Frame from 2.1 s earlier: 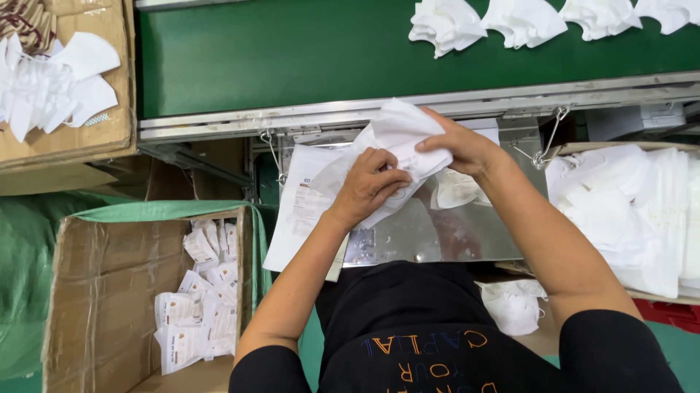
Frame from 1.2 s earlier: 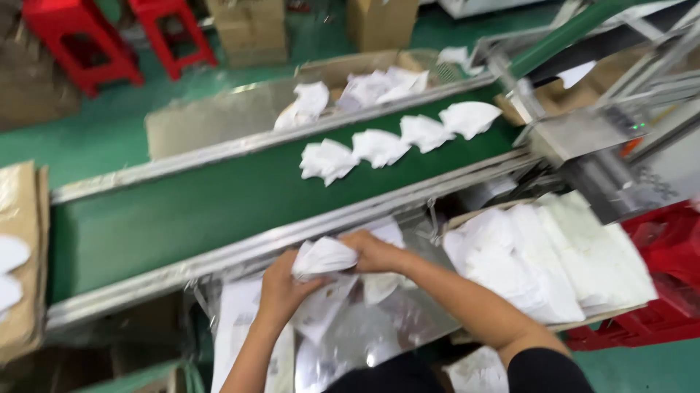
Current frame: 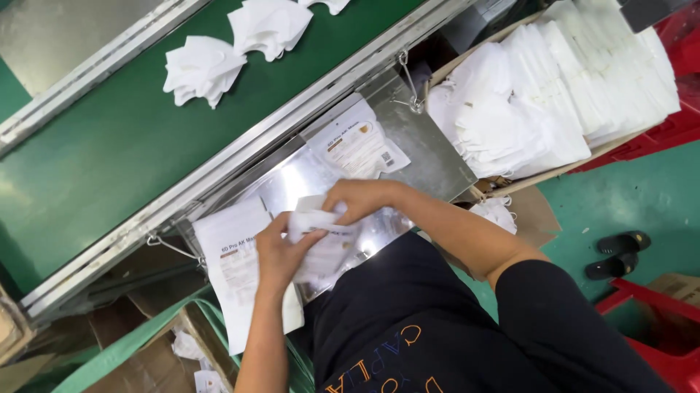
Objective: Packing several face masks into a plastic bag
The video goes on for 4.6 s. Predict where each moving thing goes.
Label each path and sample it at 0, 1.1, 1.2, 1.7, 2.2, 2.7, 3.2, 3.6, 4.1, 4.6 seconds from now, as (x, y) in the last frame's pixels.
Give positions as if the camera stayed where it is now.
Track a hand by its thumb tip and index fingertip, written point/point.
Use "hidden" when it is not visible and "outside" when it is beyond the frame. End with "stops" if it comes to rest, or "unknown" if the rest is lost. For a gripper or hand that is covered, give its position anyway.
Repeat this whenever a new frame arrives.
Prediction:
stack of white folded face masks: (322, 245) (311, 247) (307, 236) (306, 224) hidden hidden hidden hidden hidden hidden
printed plastic mask bag: (322, 240) (298, 254) (294, 242) (297, 226) (316, 177) stops
stack of white folded face masks: (203, 70) (203, 70) (203, 70) (203, 70) (203, 70) (132, 106) (156, 90) (167, 82) (239, 29) (251, 276)
left hand: (323, 231)/(301, 226) (289, 217)/(284, 217) (291, 215)/(286, 214) (266, 201)/(268, 205) (295, 190)/(274, 181) (172, 117)/(131, 136) (201, 93)/(210, 95) (256, 129)/(212, 77) (186, 111)/(146, 96) (220, 226)/(201, 196)
right hand: (338, 223)/(324, 219) (304, 228)/(301, 214) (298, 219)/(299, 209) (356, 216)/(365, 217) (351, 2)/outside (279, 31)/(283, 27) (241, 149)/(211, 104) (237, 133)/(195, 43) (245, 38)/(235, 35) (277, 220)/(270, 204)

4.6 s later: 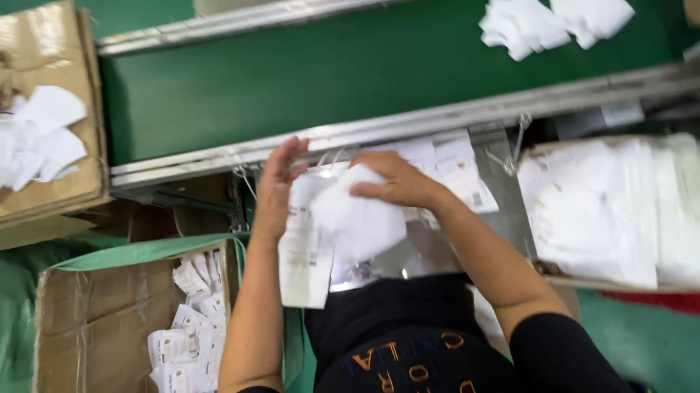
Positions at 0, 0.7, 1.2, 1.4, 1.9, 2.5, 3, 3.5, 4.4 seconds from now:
stack of white folded face masks: (359, 213) (370, 240) (376, 239) (369, 236) (365, 235) (391, 194) (403, 172) (414, 186) (382, 171)
printed plastic mask bag: (305, 240) (305, 240) (305, 240) (305, 240) (305, 240) (344, 247) (381, 212) (370, 238) (369, 217)
left hand: (306, 174)/(300, 143) (385, 265)/(350, 198) (347, 248)/(356, 214) (363, 257)/(339, 203) (363, 240)/(353, 213) (342, 227)/(336, 222) (369, 230)/(367, 215) (383, 228)/(384, 221) (381, 202)/(353, 150)
right hand: (353, 192)/(351, 177) (369, 229)/(374, 210) (377, 230)/(386, 213) (378, 229)/(390, 213) (370, 254)/(368, 212) (403, 199)/(400, 175) (393, 192)/(399, 164) (414, 192)/(401, 171) (408, 201)/(389, 177)

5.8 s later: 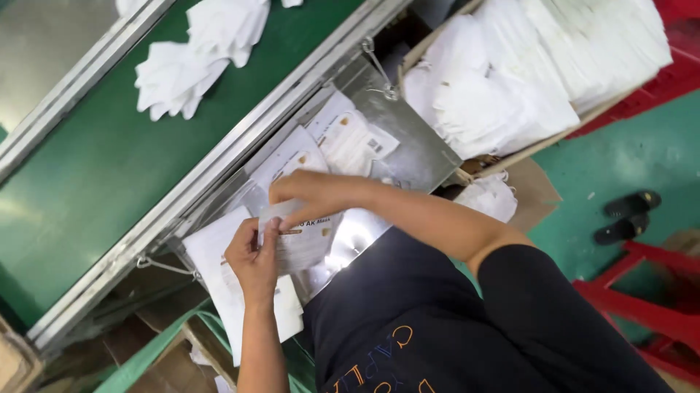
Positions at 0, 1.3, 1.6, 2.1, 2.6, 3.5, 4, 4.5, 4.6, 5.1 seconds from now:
printed plastic mask bag: (300, 235) (311, 165) stops
small bunch of white face masks: hidden (367, 184) (331, 184) (363, 193) (333, 197) (183, 162) hidden hidden hidden hidden
white folded face mask: hidden (466, 106) (446, 106) (404, 146) (450, 96) hidden hidden hidden hidden hidden
stack of white folded face masks: (175, 79) (175, 79) (175, 79) (175, 79) (175, 79) (175, 79) (124, 127) (122, 111) (113, 98) (142, 109)
left hand: (271, 222)/(270, 227) (361, 180)/(357, 173) (313, 181)/(320, 179) (336, 186)/(342, 171) (307, 195)/(311, 187) (158, 167)/(151, 154) (167, 118)/(126, 127) (154, 94)/(144, 103) (183, 107)/(138, 90) (214, 120)/(162, 75)
right hand: (285, 229)/(280, 209) (407, 158)/(410, 126) (435, 104)/(448, 85) (437, 144)/(436, 137) (453, 107)/(466, 91) (258, 82)/(244, 41) (212, 104)/(189, 59) (204, 147)/(175, 98) (212, 114)/(164, 45) (210, 118)/(177, 64)

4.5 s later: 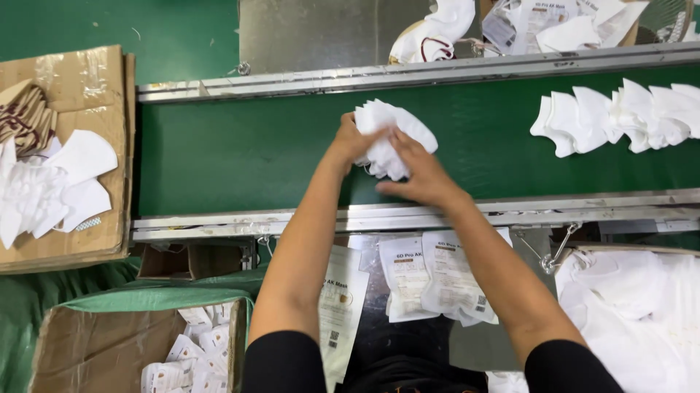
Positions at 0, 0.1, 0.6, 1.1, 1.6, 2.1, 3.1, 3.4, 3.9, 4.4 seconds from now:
stack of white folded face masks: (392, 138) (408, 133) (433, 161) (404, 158) (430, 183) (372, 357) (377, 334) (403, 285) (400, 283) (456, 344)
printed plastic mask bag: (338, 311) (338, 311) (338, 311) (338, 311) (338, 311) (338, 311) (328, 322) (333, 310) (382, 323) (378, 306)
left hand: (383, 121)/(358, 114) (398, 147)/(374, 109) (418, 177)/(416, 123) (398, 183)/(397, 119) (357, 183)/(322, 130) (378, 349)/(368, 266) (360, 284)/(354, 263) (328, 278)/(322, 274) (369, 308)/(365, 304) (389, 303)/(392, 295)
right hand: (386, 185)/(397, 136) (419, 170)/(442, 108) (420, 176)/(439, 127) (381, 172)/(408, 127) (397, 167)/(398, 152) (368, 293)/(375, 268) (390, 330)/(386, 298) (416, 273)/(413, 243) (403, 280)/(403, 242) (444, 301)/(423, 273)

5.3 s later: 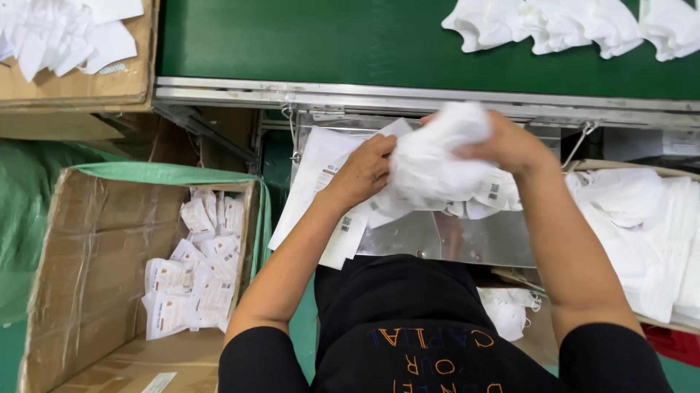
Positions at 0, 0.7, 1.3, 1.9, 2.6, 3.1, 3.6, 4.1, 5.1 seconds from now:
stack of white folded face masks: (440, 156) (424, 133) (411, 178) (406, 207) (393, 197) hidden hidden hidden hidden
printed plastic mask bag: (388, 186) (403, 177) (401, 196) (411, 204) (399, 196) (463, 169) (444, 163) stops
stack of white folded face masks: (485, 23) (485, 23) (485, 23) (485, 23) (485, 23) (485, 23) (485, 23) outside outside
left hand: (394, 177)/(393, 173) (419, 173)/(421, 152) (402, 192)/(398, 159) (417, 177)/(410, 171) (375, 151)/(375, 154) (438, 170)/(421, 126) (335, 41)/(330, 34) outside/(338, 17) (441, 41)/outside
right hand: (458, 163)/(436, 126) (445, 160)/(426, 130) (434, 204)/(420, 185) (429, 191)/(422, 178) (454, 205)/(457, 206) (588, 75)/(614, 58) (532, 36)/(540, 35) (473, 54)/(474, 38) (461, 51)/outside

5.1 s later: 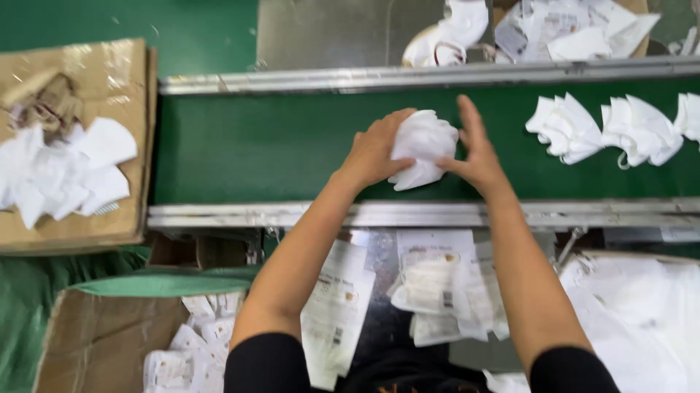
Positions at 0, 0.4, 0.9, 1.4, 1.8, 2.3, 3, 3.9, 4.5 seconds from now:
stack of white folded face masks: (422, 147) (421, 163) (446, 138) (401, 163) (375, 179) (405, 220) (419, 230) (397, 278) (374, 222)
printed plastic mask bag: (336, 311) (336, 311) (336, 311) (336, 311) (336, 311) (332, 298) (372, 287) (351, 298) (342, 262)
left hand: (414, 154)/(404, 107) (417, 165)/(410, 125) (327, 131)/(317, 116) (405, 191)/(401, 135) (363, 207)/(362, 158) (336, 259)/(337, 252) (360, 262)/(364, 257) (370, 269)/(369, 260) (387, 266)/(387, 259)
right hand: (433, 166)/(467, 100) (411, 169)/(424, 112) (437, 111)/(426, 100) (399, 187)/(404, 135) (384, 197)/(378, 173) (408, 223)/(414, 194) (420, 238)/(421, 209) (422, 279)/(406, 247) (384, 231)/(384, 201)

